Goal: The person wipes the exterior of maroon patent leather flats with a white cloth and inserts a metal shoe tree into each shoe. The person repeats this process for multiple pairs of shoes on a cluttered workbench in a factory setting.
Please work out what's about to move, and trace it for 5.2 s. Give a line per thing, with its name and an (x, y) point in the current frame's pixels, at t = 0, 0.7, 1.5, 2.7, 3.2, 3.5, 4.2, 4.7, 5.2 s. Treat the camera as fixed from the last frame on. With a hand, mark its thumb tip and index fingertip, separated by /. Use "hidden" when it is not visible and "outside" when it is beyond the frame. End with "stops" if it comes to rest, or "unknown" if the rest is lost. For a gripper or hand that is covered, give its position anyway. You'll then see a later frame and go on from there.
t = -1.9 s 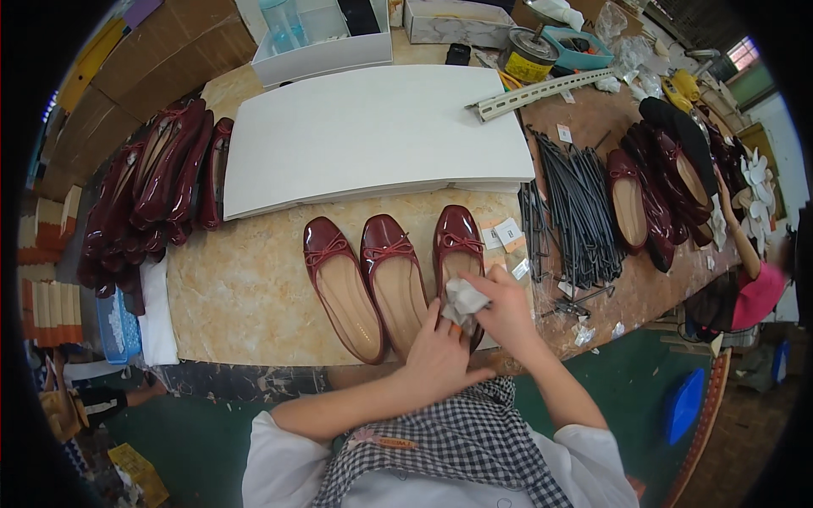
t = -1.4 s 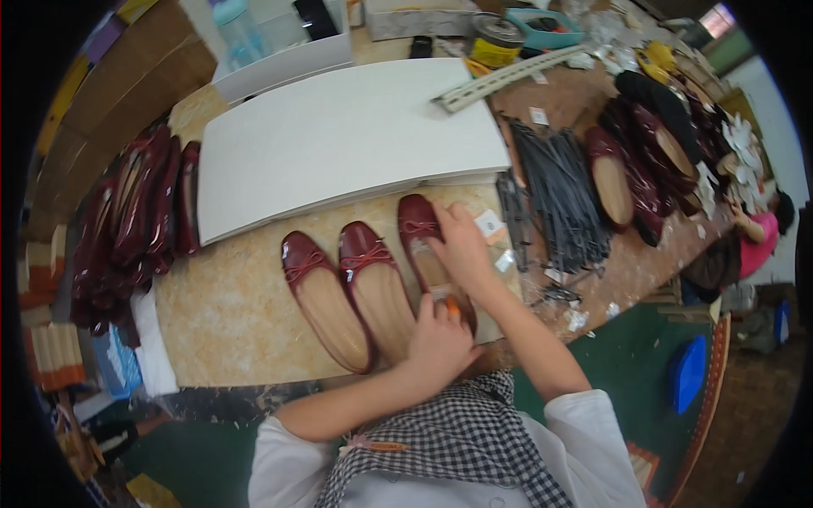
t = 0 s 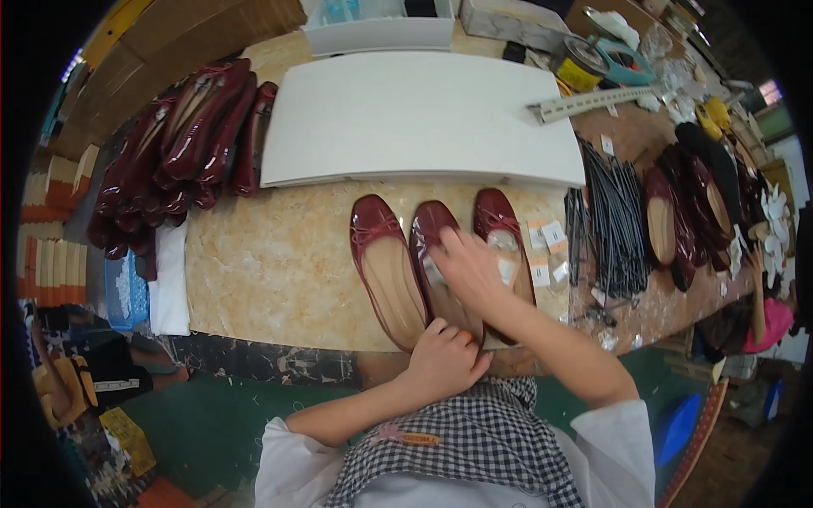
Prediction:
maroon patent flat: (386, 269) (386, 269) (386, 269) (372, 262) (361, 274) (386, 228) (392, 251) (307, 273) (307, 273)
maroon patent flat: (443, 273) (445, 262) (445, 262) (445, 262) (445, 262) (445, 262) (445, 262) (445, 272) (414, 239)
white tissue paper: (434, 265) (438, 245) (438, 245) (438, 245) (438, 245) (438, 245) (438, 245) (437, 247) (414, 212)
white tissue paper: hidden (412, 116) (391, 324) (360, 235) (348, 236) (382, 187) (388, 207) hidden hidden
black shoe support stick: hidden hidden hidden hidden hidden (484, 265) (401, 241) (303, 278) (303, 278)
black shoe support stick: hidden hidden hidden hidden hidden hidden hidden (584, 211) (442, 242)
left hand: (481, 352)/(464, 350) (432, 110)/(426, 76) (385, 269)/(361, 232) (428, 332)/(417, 331) (344, 290)/(342, 259) (374, 258)/(399, 241) (357, 291)/(384, 262) (418, 293)/(402, 260) (409, 269)/(395, 235)
right hand: (444, 264)/(441, 258) (471, 275)/(470, 242) (424, 340)/(378, 281) (371, 237)/(371, 202) (611, 262)/(618, 261) (503, 287)/(501, 252) (424, 294)/(422, 260) (593, 216)/(598, 224) (477, 292)/(468, 267)

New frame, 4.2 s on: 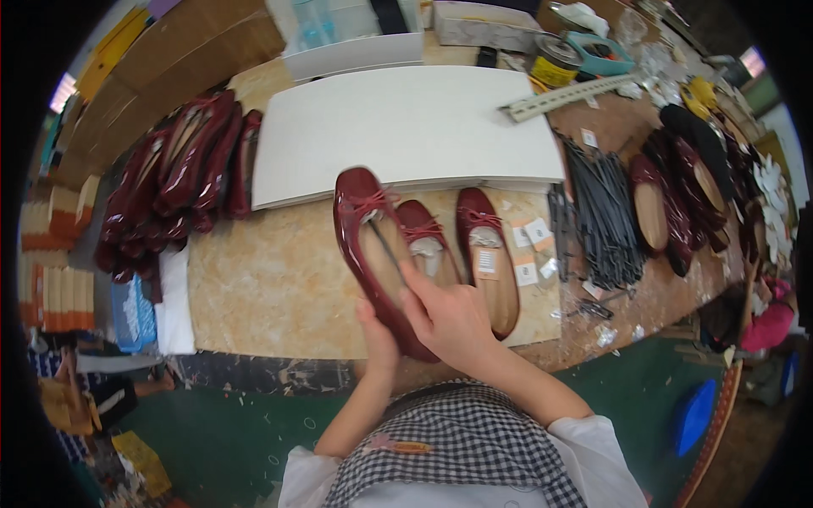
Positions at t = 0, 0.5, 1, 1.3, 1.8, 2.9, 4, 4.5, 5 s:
maroon patent flat: (379, 260) (300, 287) (300, 287) (300, 287) (300, 287) (300, 287) (282, 292) hidden hidden
maroon patent flat: (428, 254) (431, 277) (398, 247) (397, 258) (345, 285) (345, 285) (338, 273) hidden hidden
maroon patent flat: (488, 263) (488, 263) (488, 263) (488, 263) (488, 263) (400, 247) (343, 317) hidden hidden
white tissue paper: (485, 237) (485, 237) (485, 237) (485, 237) (485, 237) (400, 219) hidden hidden hidden
white tissue paper: (427, 251) (423, 254) (397, 221) (395, 229) (359, 257) (359, 257) hidden hidden hidden
black shoe support stick: (387, 250) (297, 291) (297, 291) (297, 291) (297, 291) (297, 291) hidden hidden hidden
black shoe support stick: hidden (571, 206) (424, 248) (415, 244) (351, 292) (351, 292) hidden hidden hidden
black shoe support stick: hidden hidden hidden hidden (568, 204) (423, 248) (359, 314) hidden hidden
left hand: (347, 301)/(373, 272) (408, 300)/(391, 269) (393, 276)/(380, 245) (374, 293)/(387, 259) (421, 288)/(398, 245) (392, 281)/(404, 255) (343, 307)/(326, 261) (129, 161)/(127, 157) (205, 111)/(212, 88)
right hand: (407, 299)/(404, 266) (581, 210)/(587, 218) (458, 294)/(448, 270) (430, 279)/(429, 252) (565, 215)/(574, 214) (454, 295)/(442, 272) (472, 293)/(461, 274) (537, 296)/(533, 280) (674, 258)/(689, 235)

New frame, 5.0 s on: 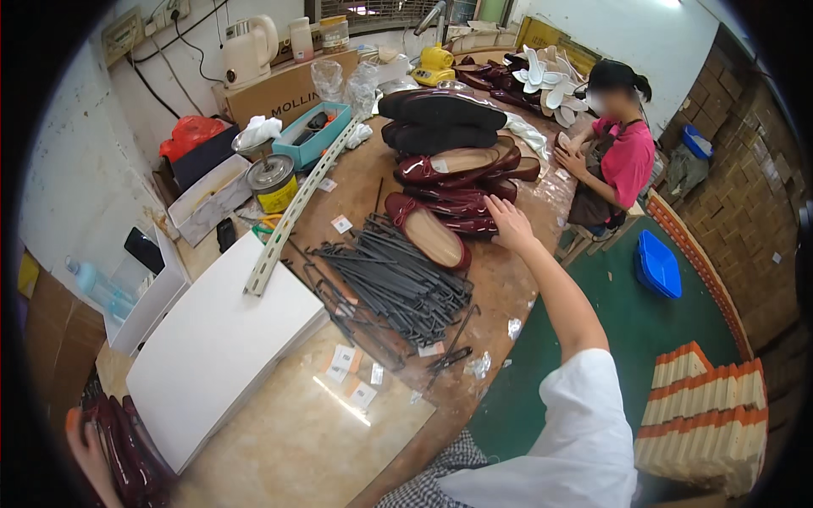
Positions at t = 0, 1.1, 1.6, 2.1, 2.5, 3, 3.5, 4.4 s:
maroon patent flat: hidden (244, 471) outside (239, 501) stops
maroon patent flat: hidden (277, 471) (262, 451) stops
maroon patent flat: (427, 232) (424, 238) (327, 425) (323, 419) (281, 395) (281, 395) (335, 415) hidden
white tissue paper: hidden hidden hidden (207, 356) (334, 415) (344, 367) (335, 403) hidden
left hand: (102, 426)/(93, 407) (279, 489)/(244, 468) outside (201, 352)/(182, 336) (347, 474)/(337, 468) (350, 437)/(353, 436) (413, 446)/(402, 453) (325, 464)/(312, 453)
right hand: (499, 231)/(493, 201) (429, 275)/(433, 267) (353, 464)/(338, 431) (352, 437)/(328, 414) (337, 419)/(325, 411) (353, 405)/(335, 377) (334, 406)/(314, 374) (327, 445)/(310, 412)

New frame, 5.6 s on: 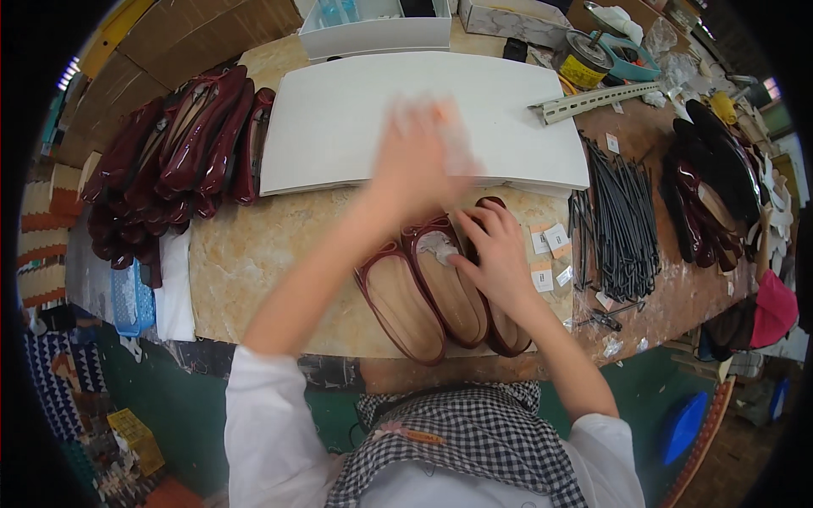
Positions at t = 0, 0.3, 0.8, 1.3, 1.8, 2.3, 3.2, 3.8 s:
maroon patent flat: (399, 300) (399, 300) (399, 300) (380, 290) (398, 289) (356, 297) (385, 256) (315, 268)
white tissue paper: (426, 121) (402, 123) (403, 280) (386, 270) (373, 262) (331, 266) (383, 215) (315, 258)
black shoe support stick: hidden hidden hidden hidden hidden (611, 238) (406, 250) (307, 281)
left hand: (462, 184)/(449, 149) (439, 146)/(428, 132) (394, 275)/(374, 241) (447, 354)/(437, 355) (420, 343)/(410, 338) (325, 311)/(322, 286) (365, 282)/(379, 252) (325, 296)/(294, 269)
right hand: (452, 255)/(457, 216) (510, 282)/(519, 242) (440, 321)/(432, 257) (384, 284)/(373, 271) (410, 244)/(401, 218) (608, 238)/(616, 238) (436, 291)/(428, 263) (606, 239)/(614, 237)

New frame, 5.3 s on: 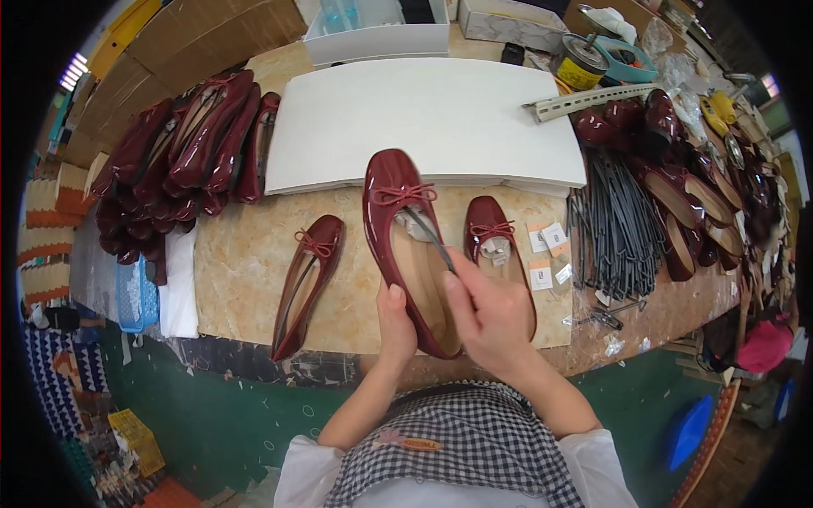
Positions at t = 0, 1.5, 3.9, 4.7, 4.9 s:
maroon patent flat: (412, 251) (355, 272) hidden hidden hidden
maroon patent flat: (495, 258) (437, 261) hidden hidden hidden
maroon patent flat: hidden hidden hidden (449, 266) (350, 257)
maroon patent flat: hidden hidden hidden (522, 293) (451, 290)
white tissue paper: (495, 250) (440, 227) hidden hidden hidden
black shoe support stick: (432, 239) (353, 277) hidden hidden hidden
left hand: (387, 279)/(406, 255) (386, 268)/(430, 265) unknown
right hand: (445, 281)/(448, 252) (608, 263)/(604, 265) (717, 198)/(722, 185) (538, 302)/(520, 294) (578, 251)/(571, 234)

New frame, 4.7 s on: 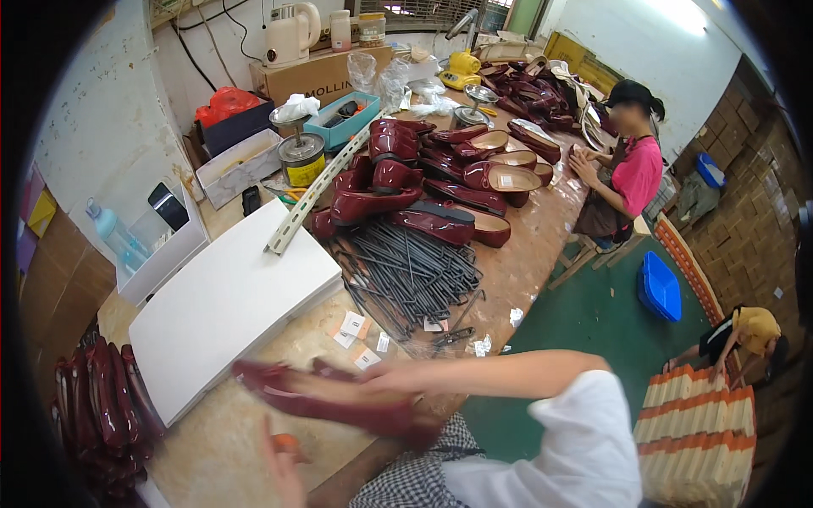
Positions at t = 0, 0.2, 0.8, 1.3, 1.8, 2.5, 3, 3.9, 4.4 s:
maroon patent flat: (318, 396) (250, 439) (267, 441) (259, 440) stops
maroon patent flat: (362, 384) (307, 422) (307, 422) (307, 422) (307, 422) (307, 422) (307, 422) (307, 422) (292, 408)
maroon patent flat: hidden hidden (487, 165) (343, 386) (288, 358) (329, 376) (324, 366) (288, 391) (288, 391)
white tissue paper: hidden hidden hidden (211, 315) (333, 405) (335, 391) hidden hidden (321, 365)
left hand: (277, 451)/(260, 424) (251, 472)/(232, 462) (352, 480)/(318, 460) (220, 312)/(200, 286) (337, 419)/(326, 408) (405, 424)/(378, 413) (355, 391)/(326, 377) (273, 408)/(251, 389) (375, 435)/(350, 424)
right hand: (360, 389)/(354, 389) (360, 331)/(349, 320) (506, 174)/(496, 154) (350, 363)/(343, 344) (349, 389)/(339, 373) (346, 384)/(334, 374) (335, 369)/(321, 337) (318, 426)/(280, 385) (306, 408)/(289, 400)

